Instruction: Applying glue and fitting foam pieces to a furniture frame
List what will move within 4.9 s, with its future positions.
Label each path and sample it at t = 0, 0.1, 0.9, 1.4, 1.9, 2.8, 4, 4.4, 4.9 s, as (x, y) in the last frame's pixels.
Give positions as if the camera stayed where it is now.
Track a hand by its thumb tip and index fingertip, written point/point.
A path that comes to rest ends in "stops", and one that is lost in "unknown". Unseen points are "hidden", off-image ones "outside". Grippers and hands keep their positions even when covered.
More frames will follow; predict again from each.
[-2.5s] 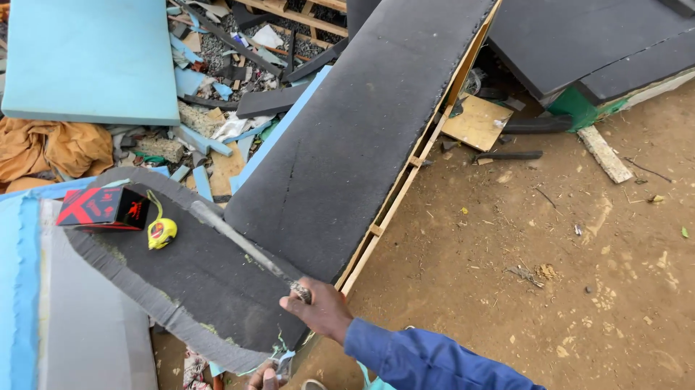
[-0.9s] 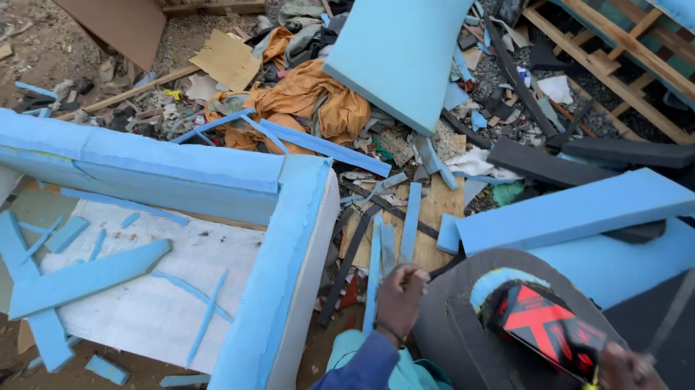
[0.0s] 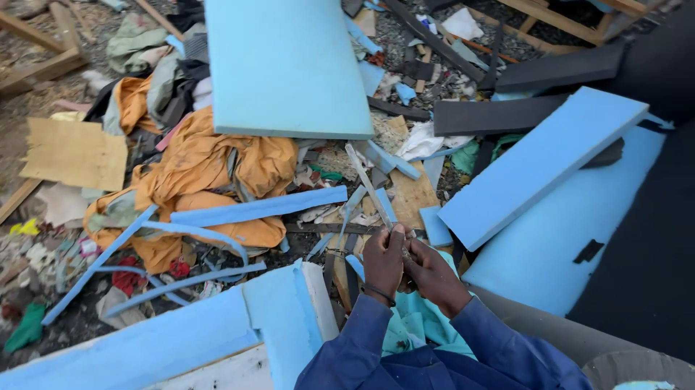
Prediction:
long knife: (370, 191) (375, 190) (522, 44) (574, 90) hidden hidden hidden hidden hidden
rectangular dark grey foam piece: (560, 68) (560, 68) (560, 68) (560, 68) (560, 68) (560, 68) (612, 115) (566, 185) outside
L-shaped dark grey foam piece: (505, 115) (505, 115) (505, 115) (505, 115) (505, 115) (505, 115) (621, 216) (538, 294) outside
long light blue foam slab: (543, 166) (543, 166) (543, 166) (543, 166) (555, 154) (529, 234) (563, 244) stops
left hand: (394, 227)/(407, 228) (396, 222)/(408, 224) (490, 74)/(490, 85) (509, 94)/(509, 101) (499, 90)/(484, 94) (543, 110)/(541, 88) (639, 54)/(644, 66) (619, 101)/(638, 134) (605, 267)/(656, 310)
right hand: (396, 251)/(395, 238) (392, 246)/(396, 234) (517, 75)/(506, 92) (557, 100)/(543, 108) (597, 119)/(601, 135) (577, 194)/(576, 198) outside unknown

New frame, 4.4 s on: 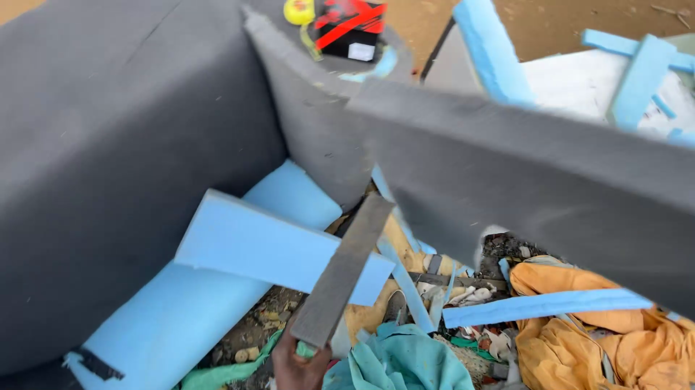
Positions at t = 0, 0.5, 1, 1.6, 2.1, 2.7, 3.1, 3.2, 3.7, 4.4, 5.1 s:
rectangular dark grey foam piece: (343, 271) (457, 98) (474, 12) outside outside outside outside outside outside outside outside
L-shaped dark grey foam piece: (395, 177) (496, 109) (583, 50) outside outside outside outside outside outside outside outside
left hand: (323, 342)/(307, 304) (474, 158)/(453, 128) (505, 40)/(491, 33) outside outside outside outside outside outside outside outside

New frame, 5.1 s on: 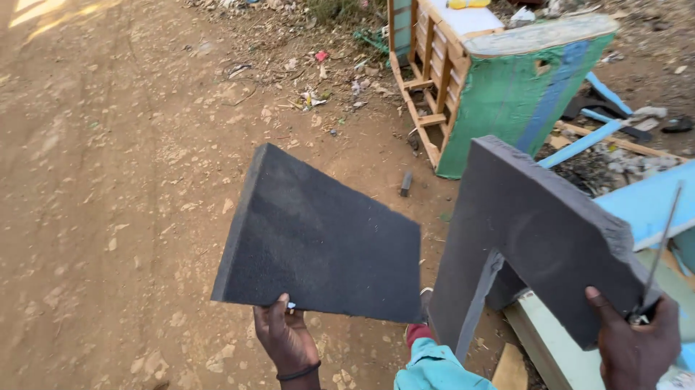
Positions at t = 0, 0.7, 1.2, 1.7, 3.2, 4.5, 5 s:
long knife: (660, 250) (683, 122) hidden hidden outside (628, 1) outside
rectangular dark grey foam piece: (320, 244) (387, 111) (442, 66) (491, 53) (572, 23) (577, 30) (569, 17)
L-shaped dark grey foam piece: (516, 227) (564, 80) outside (687, 178) hidden hidden hidden
left hand: (284, 299)/(267, 283) (326, 126)/(324, 127) (390, 58)/(392, 62) (432, 35)/(435, 40) (519, 27)/(502, 40) (526, 41)/(500, 42) (521, 42)/(496, 42)
right hand: (592, 290)/(636, 299) (610, 137)/(643, 139) outside (626, 245)/(594, 257) outside/(651, 6) (622, 11)/(627, 13) outside/(619, 10)

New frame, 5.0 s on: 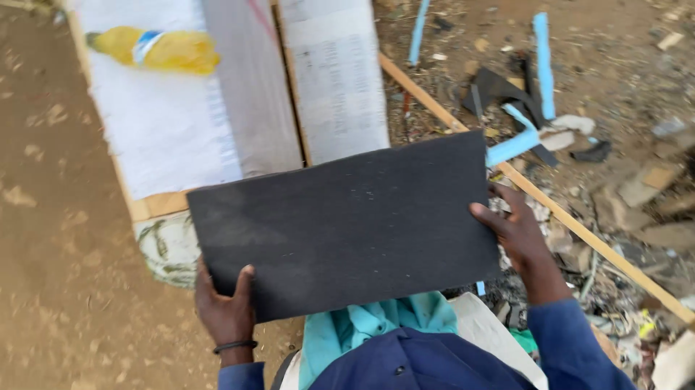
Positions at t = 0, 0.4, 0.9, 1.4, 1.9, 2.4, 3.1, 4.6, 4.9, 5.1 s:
long knife: (480, 125) (542, 154) (535, 154) (529, 154) (522, 153) hidden hidden hidden (260, 232) (237, 285)
rectangular dark grey foam piece: (347, 230) (325, 220) (338, 214) (368, 205) (398, 204) (396, 202) (406, 196) stops
L-shaped dark grey foam piece: hidden hidden hidden hidden hidden hidden (293, 309) (293, 309) (293, 309) (301, 296)
left hand: (246, 269)/(199, 256) (235, 258)/(189, 249) (243, 248)/(212, 241) (277, 253)/(244, 242) (282, 255)/(233, 244) (272, 294)/(266, 294) (268, 281)/(201, 305) (270, 285)/(264, 291) (276, 274)/(259, 278) (289, 279)/(281, 278)
right hand: (473, 202)/(477, 185) (512, 197)/(502, 185) (491, 225)/(492, 198) (511, 215)/(512, 191) (494, 213)/(515, 180) (454, 131)/(463, 106) (384, 175)/(397, 172) unknown

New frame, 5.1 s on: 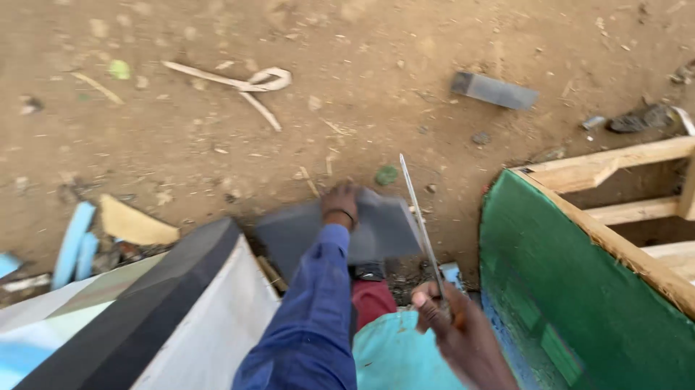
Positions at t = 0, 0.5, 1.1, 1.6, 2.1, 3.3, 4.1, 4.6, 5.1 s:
long knife: (421, 227) (497, 152) hidden hidden hidden hidden outside hidden hidden
L-shaped dark grey foam piece: (326, 233) (259, 363) hidden hidden hidden hidden outside outside outside
left hand: (354, 211)/(349, 188) (291, 346)/(291, 294) unknown
right hand: (418, 295)/(417, 308) (483, 280)/(491, 285) unknown

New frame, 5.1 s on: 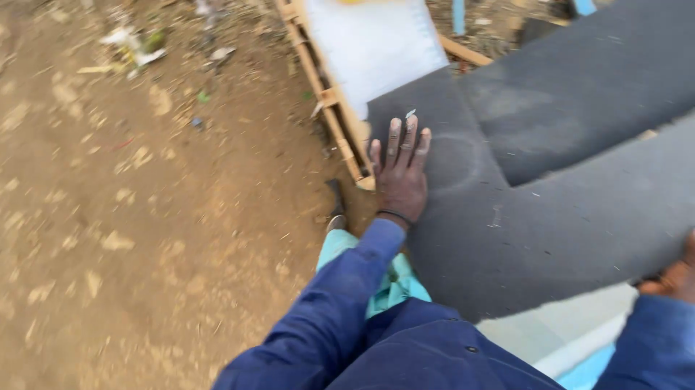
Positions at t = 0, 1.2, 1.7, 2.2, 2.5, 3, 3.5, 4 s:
long knife: hidden hidden (475, 216) (460, 215) (462, 217) (474, 204) (443, 221) (446, 221)
L-shaped dark grey foam piece: (554, 233) (545, 225) (524, 235) (528, 239) (531, 237) (523, 235) (530, 233) (532, 232)
left hand: (419, 170)/(425, 130) (496, 191)/(504, 146) (481, 199)/(497, 152) (483, 196)/(505, 160) stops
right hand: outside/(688, 220) (634, 303)/(609, 290) (420, 250)/(451, 235) (397, 244)/(436, 226) (401, 238)/(438, 235) (407, 234)/(452, 221) (383, 246)/(426, 232) (401, 248)/(436, 231)

